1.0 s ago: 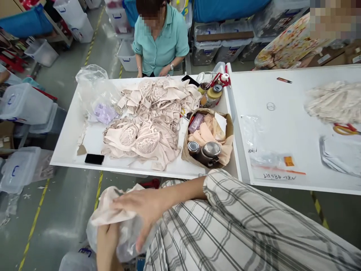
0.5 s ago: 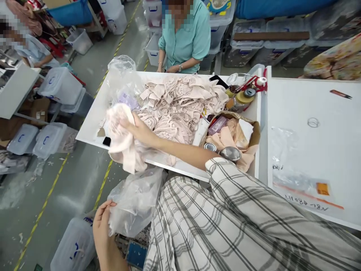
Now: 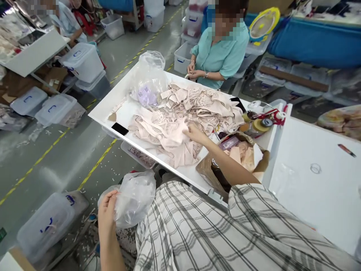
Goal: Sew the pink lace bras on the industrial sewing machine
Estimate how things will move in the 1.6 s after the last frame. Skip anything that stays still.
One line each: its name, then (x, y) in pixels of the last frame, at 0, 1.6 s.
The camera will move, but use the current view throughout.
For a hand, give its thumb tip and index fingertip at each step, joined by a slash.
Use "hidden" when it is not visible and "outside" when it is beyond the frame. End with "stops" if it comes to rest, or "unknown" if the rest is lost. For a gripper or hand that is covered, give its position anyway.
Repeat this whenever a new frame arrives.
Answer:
clear plastic bag: (133, 199) (117, 228)
left hand: (116, 195)/(116, 193) (100, 235)/(103, 229)

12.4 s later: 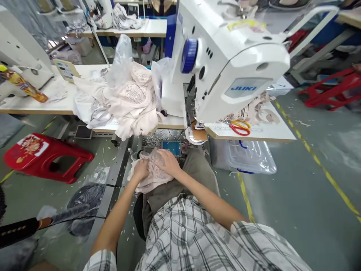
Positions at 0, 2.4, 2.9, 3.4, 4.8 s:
small stack of pink lace bras: (152, 170) (170, 143) (170, 143) hidden hidden
large stack of pink lace bras: (135, 99) (103, 48) (53, 150) (160, 167) (186, 195)
right hand: (157, 167)/(157, 159) (106, 83)/(122, 48) (85, 240)/(94, 175) (169, 187)/(166, 184) unknown

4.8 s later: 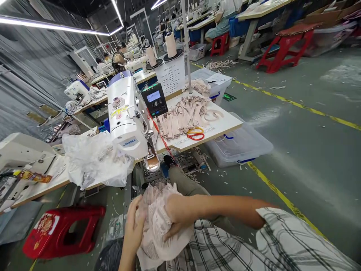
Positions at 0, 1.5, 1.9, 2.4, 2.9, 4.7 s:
large stack of pink lace bras: (160, 224) (150, 205) stops
pink lace bra: hidden (160, 169) (163, 171) (169, 169) (164, 179) (169, 166)
left hand: (147, 212)/(149, 212) (146, 162)/(145, 166) (144, 162)/(142, 168) (142, 166)/(142, 163) (161, 175)/(154, 181) unknown

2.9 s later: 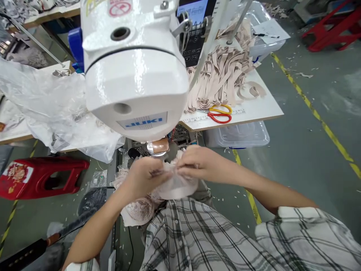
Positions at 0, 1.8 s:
pink lace bra: (176, 179) (173, 149)
right hand: (177, 172)/(180, 177) (189, 137)/(185, 135)

